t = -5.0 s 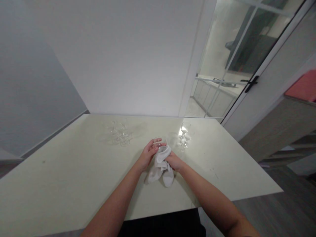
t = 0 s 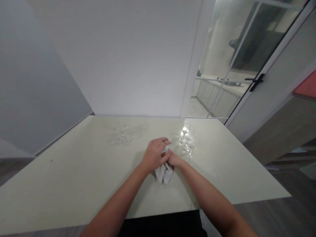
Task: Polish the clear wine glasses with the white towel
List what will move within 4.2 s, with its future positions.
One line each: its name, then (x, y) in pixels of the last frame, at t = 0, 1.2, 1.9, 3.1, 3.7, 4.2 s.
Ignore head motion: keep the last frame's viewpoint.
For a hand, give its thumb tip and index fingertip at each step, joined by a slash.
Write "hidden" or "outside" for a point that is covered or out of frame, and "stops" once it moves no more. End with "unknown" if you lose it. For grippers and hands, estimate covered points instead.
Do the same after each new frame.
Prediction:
white towel: (164, 170) (165, 156) (168, 157) hidden (166, 159) (166, 152)
clear wine glass: (124, 137) (121, 138) (164, 149) (161, 148) (160, 151) (158, 149)
left hand: (168, 152)/(169, 145) (130, 135)/(115, 132) (163, 152)/(165, 143) (162, 151)/(159, 149) (157, 150)/(156, 146) (151, 141)/(152, 145)
right hand: (166, 150)/(164, 156) (179, 141)/(163, 148) (170, 145)/(165, 146) unknown

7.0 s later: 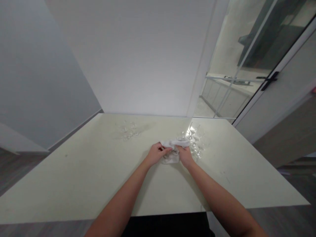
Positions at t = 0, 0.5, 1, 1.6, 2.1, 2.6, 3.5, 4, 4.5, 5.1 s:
white towel: (173, 150) (171, 167) (173, 171) (168, 156) (167, 163) (171, 158) (177, 148) (175, 150) (174, 150) (175, 146)
clear wine glass: (170, 151) (168, 150) (167, 149) (159, 144) (160, 146) (162, 144) (164, 146) (161, 144) (165, 149) (163, 144)
right hand: (174, 146)/(174, 143) (168, 161)/(165, 156) (166, 163)/(164, 159) (169, 149)/(167, 147) (167, 150)/(164, 149) unknown

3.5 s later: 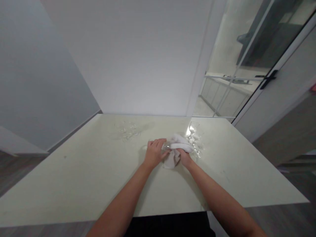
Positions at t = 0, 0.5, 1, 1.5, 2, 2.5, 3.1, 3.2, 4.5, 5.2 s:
white towel: (177, 148) (174, 150) (174, 151) (175, 146) (174, 144) (177, 150) (179, 153) (179, 155) (175, 157) (175, 157)
clear wine glass: (163, 146) (161, 145) (165, 149) (162, 144) (161, 145) (165, 149) (166, 151) (166, 151) (166, 154) (165, 156)
left hand: (169, 150)/(166, 141) (165, 146)/(160, 139) (169, 153)/(169, 144) (168, 148)/(164, 137) (164, 147)/(162, 137) (167, 153)/(171, 143) (172, 157)/(172, 144) (173, 160)/(172, 146) (173, 155)/(166, 151) (173, 157)/(167, 157)
right hand: (175, 148)/(172, 146) (179, 143)/(175, 141) (171, 149)/(168, 148) (176, 148)/(171, 149) (175, 153)/(173, 155) (173, 149)/(169, 147) (172, 150)/(169, 150) (172, 152)/(170, 151) (169, 155)/(169, 155) (168, 160)/(167, 151)

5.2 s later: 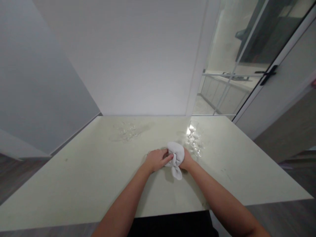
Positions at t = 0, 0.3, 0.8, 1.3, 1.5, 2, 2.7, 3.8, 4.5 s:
white towel: (175, 157) (175, 155) (175, 156) (178, 151) (172, 161) (171, 170) (168, 169) (171, 178) (171, 177)
clear wine glass: (165, 156) (166, 156) (165, 155) (154, 140) (155, 138) (159, 139) (172, 138) (183, 135) (183, 135)
left hand: (173, 156)/(168, 157) (173, 157)/(167, 154) (172, 154)/(165, 152) (158, 139)/(154, 135) (161, 141)/(155, 136) (161, 146)/(156, 141) (167, 155)/(172, 149) (177, 149)/(181, 141) (178, 148)/(181, 141)
right hand: (168, 159)/(167, 150) (167, 159)/(165, 149) (166, 156)/(166, 151) (171, 154)/(168, 145) (170, 168)/(166, 159) (167, 172)/(165, 168) (167, 172)/(162, 165) (164, 175)/(161, 175) (165, 174)/(161, 177)

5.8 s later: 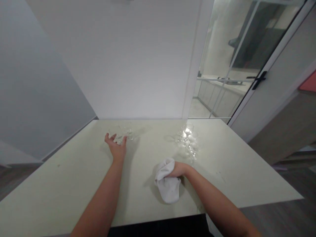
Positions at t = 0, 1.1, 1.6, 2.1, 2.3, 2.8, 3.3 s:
white towel: (167, 180) (169, 150) (170, 156) (170, 153) (170, 148) (172, 153) (173, 149)
clear wine glass: (118, 137) (171, 158) (169, 158) (163, 155) (160, 145) (162, 146) (159, 147)
left hand: (127, 138)/(109, 133) (176, 170)/(173, 155) (173, 168)/(173, 156) (168, 160)/(168, 147) (164, 152)/(160, 140) (162, 152)/(160, 139) (162, 152)/(159, 139)
right hand: (162, 178)/(160, 180) (180, 141)/(169, 155) (174, 142)/(164, 151) (166, 150)/(162, 149) (171, 145)/(164, 146) (175, 146)/(171, 144) (175, 145)/(173, 142)

